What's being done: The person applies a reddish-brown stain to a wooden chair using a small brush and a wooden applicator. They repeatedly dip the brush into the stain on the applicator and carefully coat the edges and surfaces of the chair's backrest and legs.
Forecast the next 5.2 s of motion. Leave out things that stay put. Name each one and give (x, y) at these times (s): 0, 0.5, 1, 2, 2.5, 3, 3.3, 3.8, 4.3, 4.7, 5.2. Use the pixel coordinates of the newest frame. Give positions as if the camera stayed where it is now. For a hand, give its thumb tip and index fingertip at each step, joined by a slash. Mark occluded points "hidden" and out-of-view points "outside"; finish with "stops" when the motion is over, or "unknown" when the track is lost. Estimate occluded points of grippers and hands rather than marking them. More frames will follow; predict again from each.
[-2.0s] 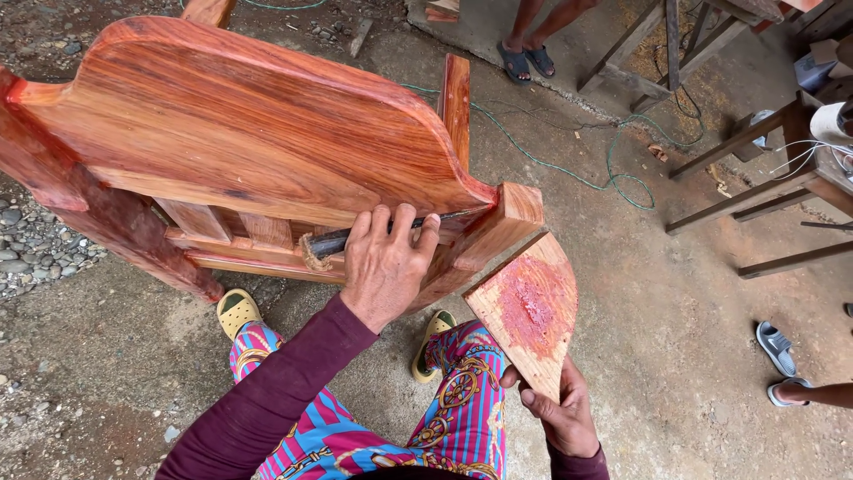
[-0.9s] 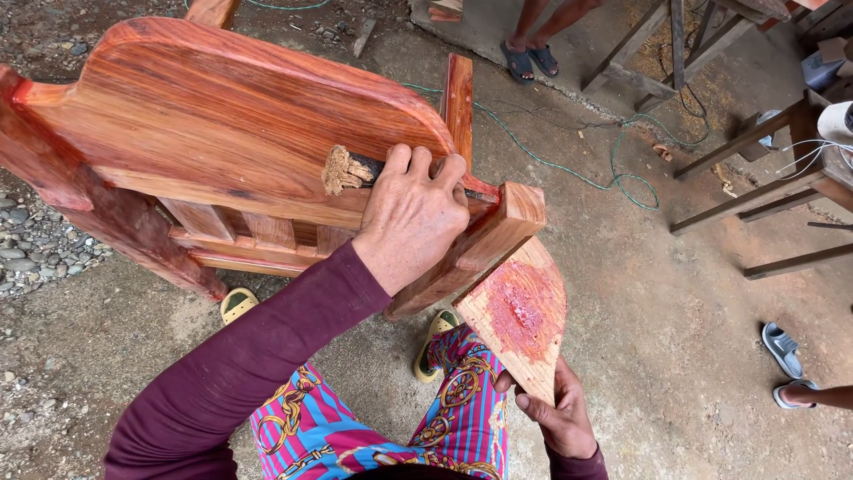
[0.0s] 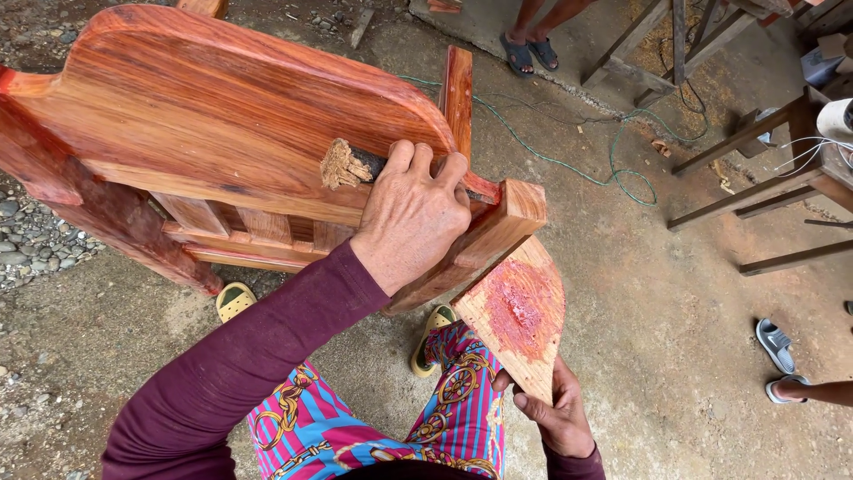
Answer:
black-handled chisel with frayed end: (407, 179) (417, 163) (426, 158) (433, 154) (431, 155) (422, 163) (383, 238) (390, 292) (404, 282) (413, 269) (410, 264)
wooden palette board with red paste: (517, 312) (516, 311) (516, 312) (521, 315) (520, 315) (528, 315) (531, 319) (530, 326) (505, 334) (491, 336) (488, 332)
left hand: (452, 202)/(438, 204) (464, 191)/(450, 184) (469, 193)/(463, 191) (481, 188)/(471, 186) (472, 199)/(458, 197) (468, 193)/(458, 190) (396, 257)/(411, 217) (394, 293)/(398, 268) (410, 286)/(430, 261) (417, 273)/(441, 244) (417, 267)/(439, 240)
right hand: (517, 398)/(514, 348) (516, 398)/(514, 346) (517, 400)/(515, 348) (521, 401)/(520, 350) (518, 402)/(517, 350) (526, 404)/(525, 352) (530, 408)/(527, 360) (529, 416)/(526, 367) (506, 421)/(504, 375) (495, 420)/(493, 373) (493, 419)/(492, 369)

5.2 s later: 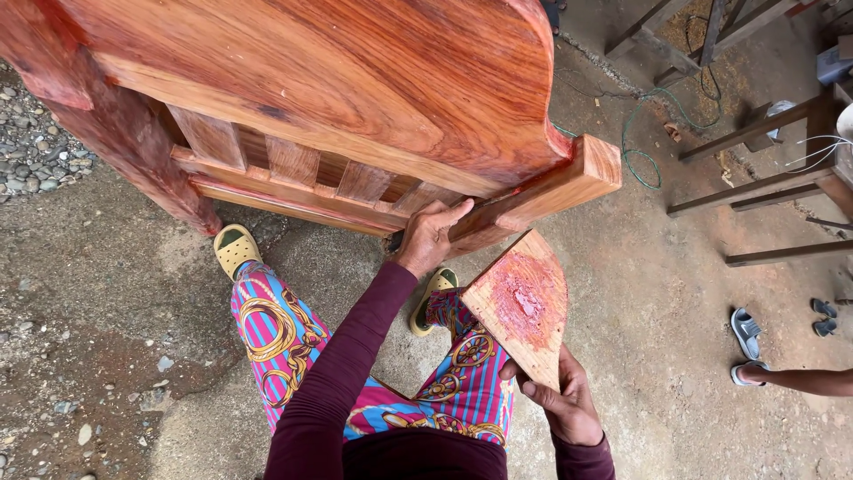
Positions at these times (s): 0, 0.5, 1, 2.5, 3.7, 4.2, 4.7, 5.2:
black-handled chisel with frayed end: (437, 224) (439, 232) (417, 264) (459, 219) (456, 216) (385, 272) (403, 319) (403, 320)
wooden palette board with red paste: (524, 301) (529, 302) (520, 307) (527, 305) (527, 305) (510, 297) (502, 294) (497, 294)
left hand: (443, 228)/(472, 201) (445, 226)/(466, 201) (414, 271)/(419, 270) (451, 227)/(469, 207) (440, 229)/(473, 204) (399, 285)/(425, 255) (437, 329)/(445, 296) (440, 327)/(444, 298)
right hand: (527, 387)/(522, 338) (532, 390)/(528, 337) (526, 394)/(523, 339) (528, 387)/(528, 340) (530, 381)/(530, 337) (514, 370)/(518, 324) (502, 363)/(507, 324) (498, 361)/(504, 324)

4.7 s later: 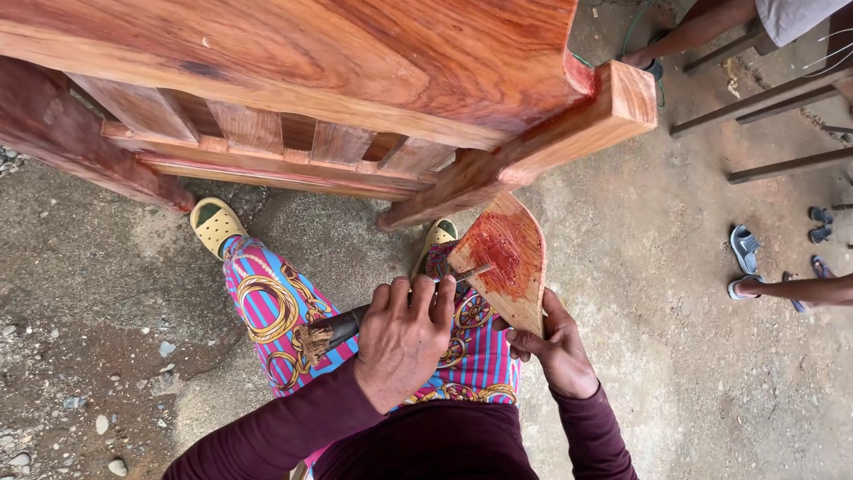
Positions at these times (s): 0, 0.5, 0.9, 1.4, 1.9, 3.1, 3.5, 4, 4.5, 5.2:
black-handled chisel with frayed end: (396, 304) (397, 303) (400, 313) (385, 299) (452, 250) (511, 236) (509, 238) (486, 233) (479, 242) (511, 235)
wooden palette board with red paste: (505, 259) (499, 259) (491, 260) (498, 272) (516, 282) (540, 279) (536, 274) (531, 273) (531, 278) (537, 285)
left hand: (436, 311)/(442, 273) (439, 307)/(441, 275) (432, 316)/(431, 283) (415, 306)/(422, 272) (454, 247)/(459, 217) (518, 234)/(517, 201) (517, 233)/(520, 206) (487, 229)/(491, 197) (482, 239)/(487, 206) (518, 235)/(520, 197)
right hand: (510, 334)/(513, 291) (506, 332)/(509, 291) (505, 335)/(504, 295) (516, 347)/(511, 300) (533, 353)/(531, 308) (551, 344)/(547, 303) (550, 341)/(543, 302) stops

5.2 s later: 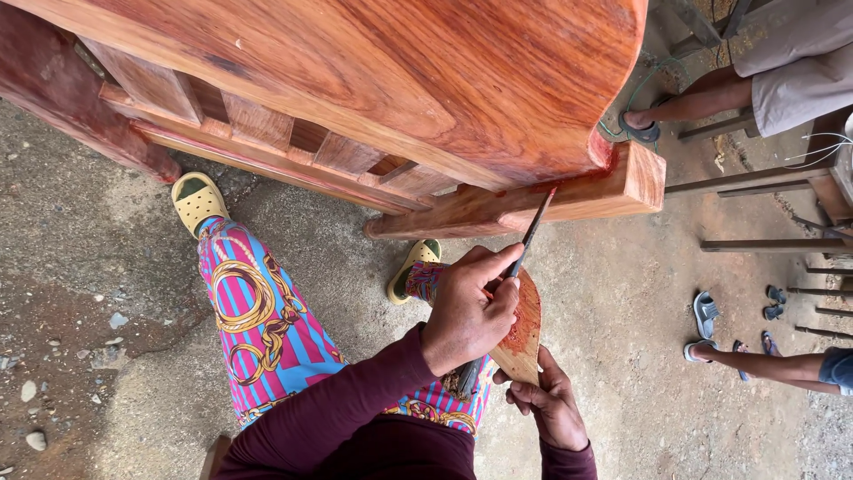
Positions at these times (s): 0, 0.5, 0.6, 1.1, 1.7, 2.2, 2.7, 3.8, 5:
black-handled chisel with frayed end: (507, 280) (476, 262) (459, 253) (464, 199) (459, 199) (439, 203) (462, 201) (451, 212) (460, 193)
wooden palette board with red paste: (517, 324) (508, 314) (504, 314) (497, 315) (493, 312) (494, 315) (496, 319) (512, 319) (511, 313)
left hand: (513, 281)/(521, 244) (476, 274)/(499, 235) (450, 270)/(482, 227) (448, 218)/(492, 190) (445, 212)/(486, 192) (425, 217)/(466, 195) (445, 213)/(485, 191) (437, 220)/(474, 201) (443, 203)/(476, 192)
right hand: (516, 385)/(516, 344) (516, 386)/(516, 341) (517, 385)/(516, 340) (513, 388)/(511, 339) (513, 389)/(508, 339) (513, 390)/(509, 342) (521, 400)/(513, 343) (540, 403)/(525, 344) (540, 399)/(523, 339)

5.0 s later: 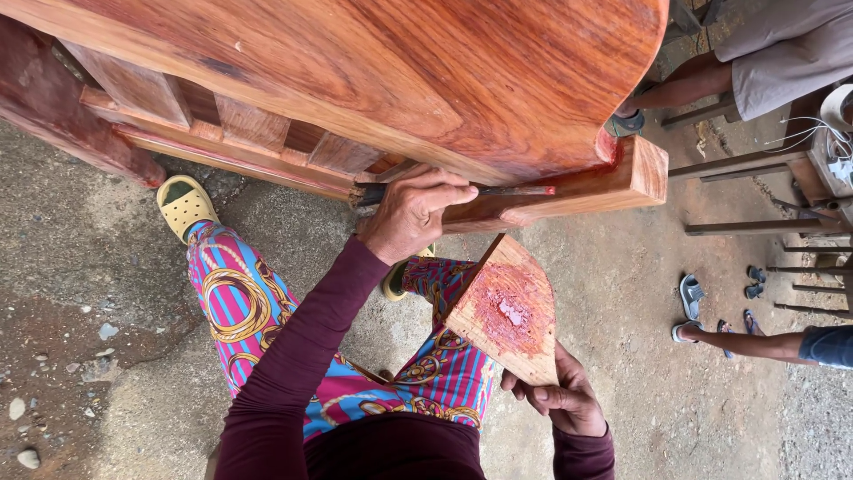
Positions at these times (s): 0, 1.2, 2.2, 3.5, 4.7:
black-handled chisel with frayed end: (456, 192) (386, 255) (488, 165) (497, 156) (491, 154)
wooden palette board with red paste: (509, 309) (516, 294) (497, 267) (497, 269) (493, 275)
left hand: (439, 202)/(472, 190) (370, 287)/(380, 249) (420, 192)/(489, 159) (443, 163)/(493, 149) (425, 167)/(487, 149)
right hand: (541, 393)/(522, 334) (524, 391)/(493, 345) (526, 353)/(508, 297) (532, 350)/(512, 294) (528, 355)/(506, 303)

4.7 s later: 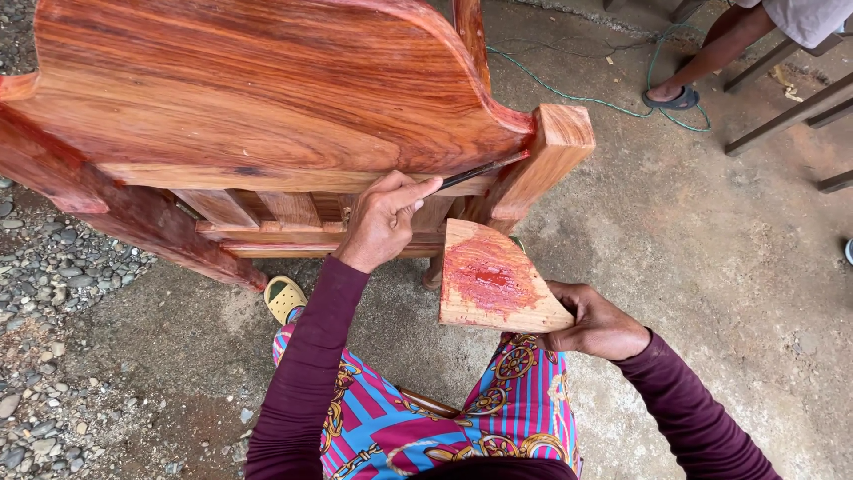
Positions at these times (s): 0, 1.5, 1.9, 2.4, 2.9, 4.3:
black-handled chisel with frayed end: (446, 183) (426, 251) (487, 249) (513, 237) stops
wooden palette board with red paste: (493, 280) (534, 287) (549, 300) (580, 294) (577, 294) (561, 286)
left hand: (402, 209)/(437, 180) (426, 277)/(421, 252) (490, 283)/(484, 249) (517, 260)/(510, 227) (524, 252)/(517, 219) (517, 260)/(512, 229)
right hand: (545, 345)/(514, 303) (582, 358)/(559, 306) (594, 372)/(577, 314) (613, 366)/(602, 319) (610, 364)/(598, 315) (598, 337)/(581, 310)

